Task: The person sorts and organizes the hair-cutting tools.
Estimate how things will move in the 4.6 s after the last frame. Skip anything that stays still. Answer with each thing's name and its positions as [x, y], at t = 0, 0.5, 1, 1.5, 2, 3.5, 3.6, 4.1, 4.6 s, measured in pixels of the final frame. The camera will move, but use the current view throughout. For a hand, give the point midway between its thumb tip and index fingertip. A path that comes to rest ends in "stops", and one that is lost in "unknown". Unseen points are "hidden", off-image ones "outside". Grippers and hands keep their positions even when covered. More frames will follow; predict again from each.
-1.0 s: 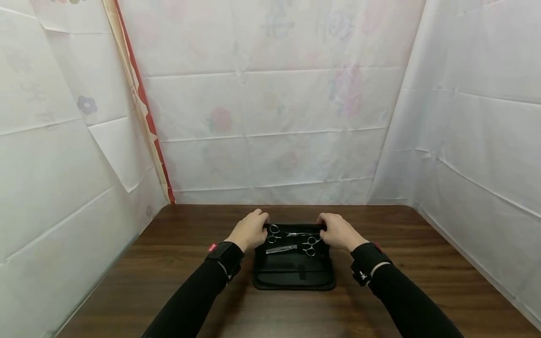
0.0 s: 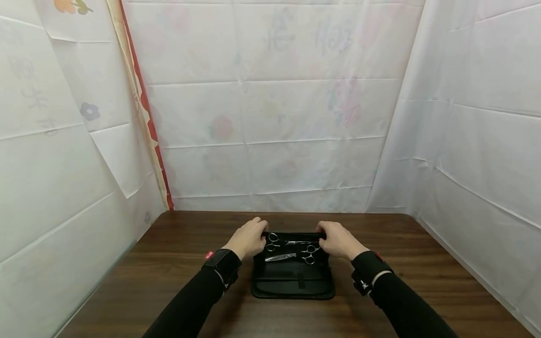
black zippered scissors case: [292, 266] [292, 266] [293, 267] [293, 268] [293, 271] [294, 279] stops
left hand: [258, 238] [258, 239] [258, 241] [259, 247] [261, 251] [262, 270] [263, 270] [265, 273] [266, 277]
right hand: [312, 238] [312, 240] [312, 242] [311, 246] [310, 252] [309, 270] [309, 271] [307, 274] [304, 277]

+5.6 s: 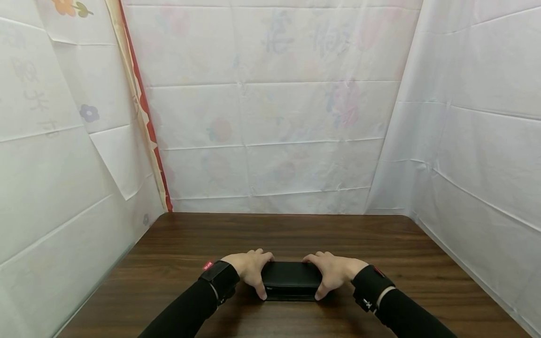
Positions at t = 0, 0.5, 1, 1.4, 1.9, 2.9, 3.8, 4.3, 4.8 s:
black zippered scissors case: [291, 280] [291, 279] [290, 273] [290, 270] stops
left hand: [263, 281] [263, 280] [263, 274] [263, 270] [263, 267] [265, 269] stops
right hand: [302, 280] [301, 280] [301, 274] [300, 271] [300, 268] [300, 269] [300, 269] [301, 270] [311, 260]

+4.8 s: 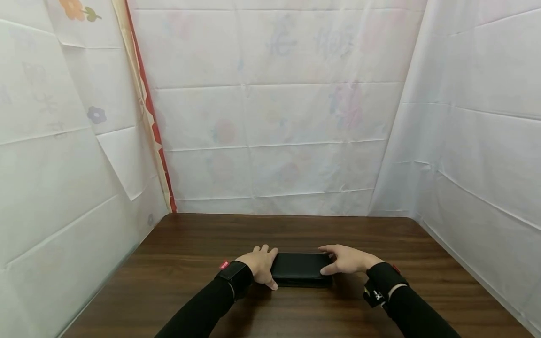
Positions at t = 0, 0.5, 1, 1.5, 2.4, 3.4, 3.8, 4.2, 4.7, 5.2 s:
right hand: [313, 261] [323, 260] [322, 259] [324, 258] [328, 262] stops

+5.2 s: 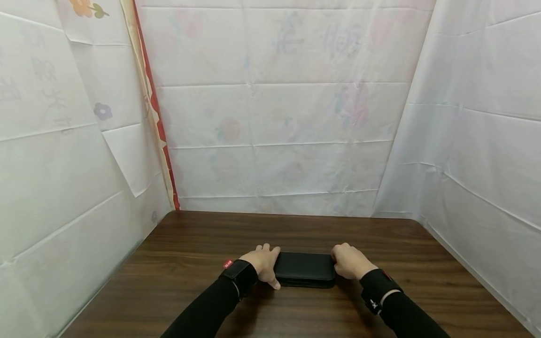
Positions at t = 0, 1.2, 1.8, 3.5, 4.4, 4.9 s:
right hand: [332, 266] [332, 271] [333, 274] [335, 278] stops

